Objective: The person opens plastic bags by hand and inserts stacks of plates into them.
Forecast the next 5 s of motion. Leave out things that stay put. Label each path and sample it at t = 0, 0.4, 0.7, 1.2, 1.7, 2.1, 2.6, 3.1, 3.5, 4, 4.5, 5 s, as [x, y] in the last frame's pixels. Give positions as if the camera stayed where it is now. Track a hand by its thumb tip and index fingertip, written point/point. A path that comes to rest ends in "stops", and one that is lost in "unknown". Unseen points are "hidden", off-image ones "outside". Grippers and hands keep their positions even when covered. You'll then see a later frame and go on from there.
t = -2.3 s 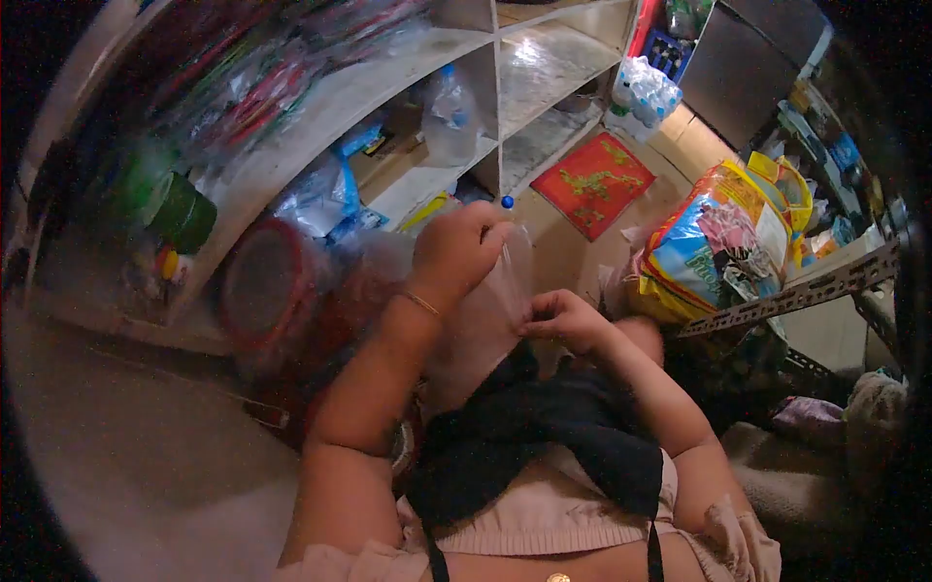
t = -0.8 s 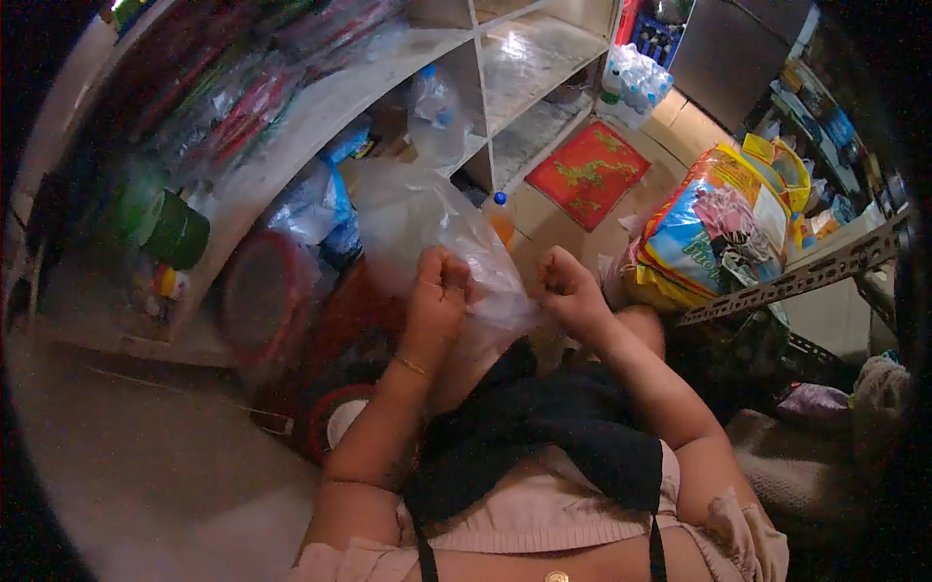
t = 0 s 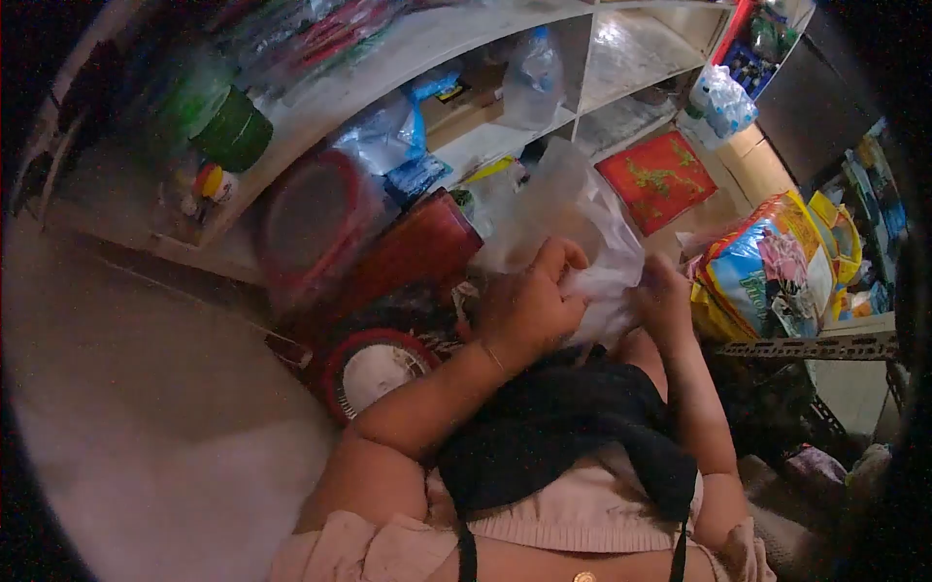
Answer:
clear plastic bag: [575, 240] [574, 247] [584, 253] [579, 306] [572, 298] [588, 279] [605, 223] [645, 300] [638, 252] [647, 245] [680, 295] [614, 296]
stack of red-rimmed silver plates: [383, 378] [383, 378] [383, 378] [383, 378] [397, 402] [402, 330] [653, 271] [688, 241] [659, 189] [669, 260] [710, 291] [658, 300]
left hand: [585, 297]/[572, 261] [573, 292]/[573, 264] [505, 245]/[497, 230] [508, 283]/[498, 254] [398, 337]/[401, 322] [349, 291]/[357, 281] [505, 266]/[492, 255] [624, 263]/[635, 241] [575, 203]/[581, 195] [526, 242]/[525, 222] [632, 318]/[666, 266] [518, 289]/[512, 211]
right hand: [631, 288]/[638, 274] [652, 286]/[658, 277] [680, 284]/[681, 254] [668, 353]/[660, 327] [644, 299]/[640, 278] [645, 302]/[656, 256] [688, 257]/[676, 213] [699, 286]/[684, 224] [778, 317]/[796, 268] [730, 239]/[728, 226] [692, 287]/[679, 245] [655, 299]/[636, 287]

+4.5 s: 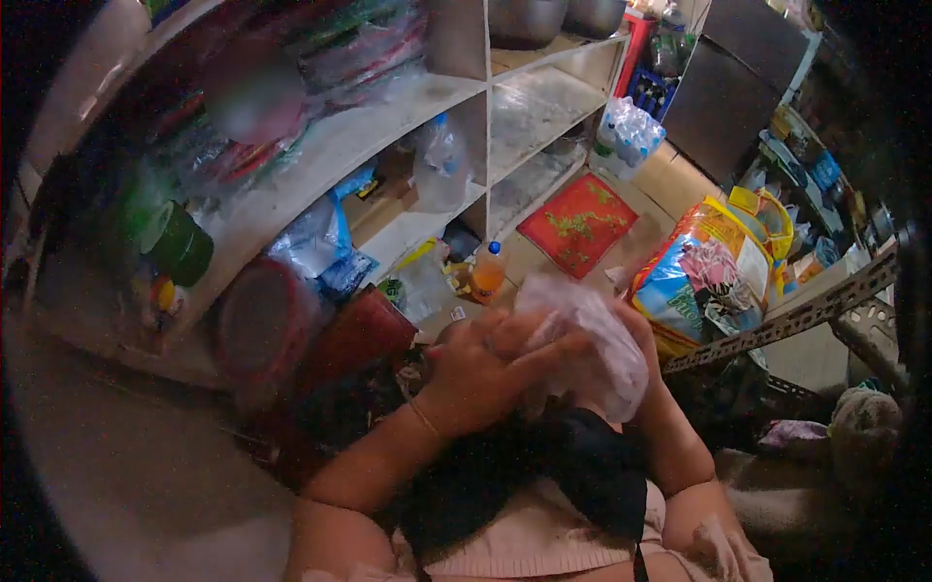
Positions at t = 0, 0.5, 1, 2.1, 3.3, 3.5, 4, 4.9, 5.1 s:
clear plastic bag: [580, 346] [513, 365] [510, 395] [538, 371] [455, 329] [488, 314] [530, 307] [599, 118] outside
stack of red-rimmed silver plates: [575, 349] [550, 359] [515, 380] [523, 376] [444, 341] [480, 326] [543, 308] [617, 71] outside
bagged stack of red-rimmed plates: [258, 320] [258, 320] [258, 320] [258, 320] [321, 329] [385, 318] [461, 275] [596, 104] outside
left hand: [543, 375]/[561, 326] [410, 384]/[397, 328] [526, 367]/[521, 343] [378, 372]/[381, 366] [300, 367]/[286, 354] [379, 358]/[357, 341] [478, 349]/[427, 275] [494, 211]/[479, 152] outside
right hand: [586, 338]/[569, 304] [565, 352]/[548, 345] [535, 388]/[529, 371] [593, 327]/[568, 302] [540, 323]/[521, 295] [555, 318]/[537, 287] [587, 322]/[591, 279] [758, 316]/[705, 183] [650, 385]/[585, 269]

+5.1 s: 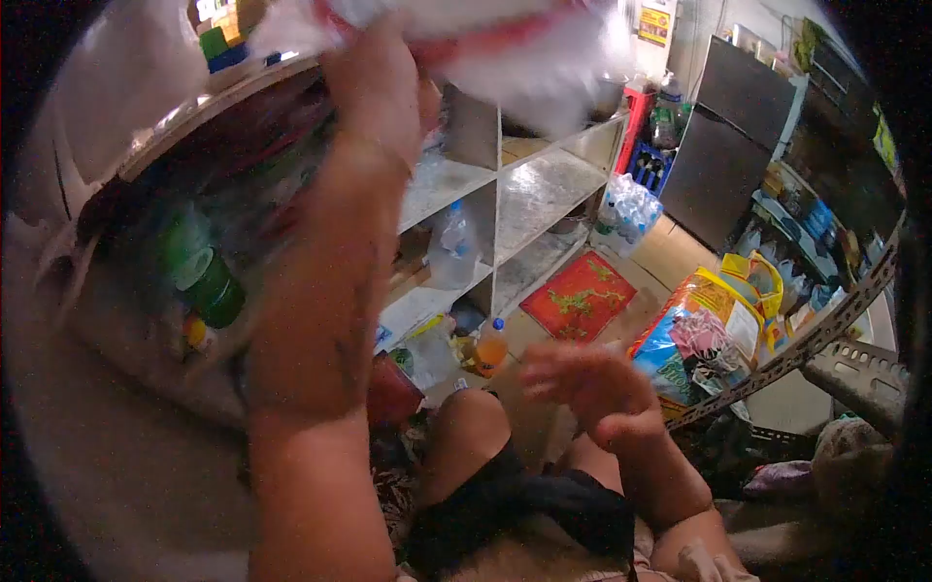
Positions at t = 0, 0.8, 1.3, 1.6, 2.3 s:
bagged stack of purple-rimmed silver plates: [272, 384] [272, 384] [274, 374] [253, 378] [415, 415]
left hand: [410, 20]/[403, 29] [360, 389]/[340, 374] [310, 378]/[292, 361] [273, 369]/[264, 365] [493, 473]/[489, 459]
right hand: [607, 425]/[562, 345] [541, 442]/[536, 436] [516, 461]/[517, 451] [514, 451]/[516, 444] [507, 400]/[501, 399]

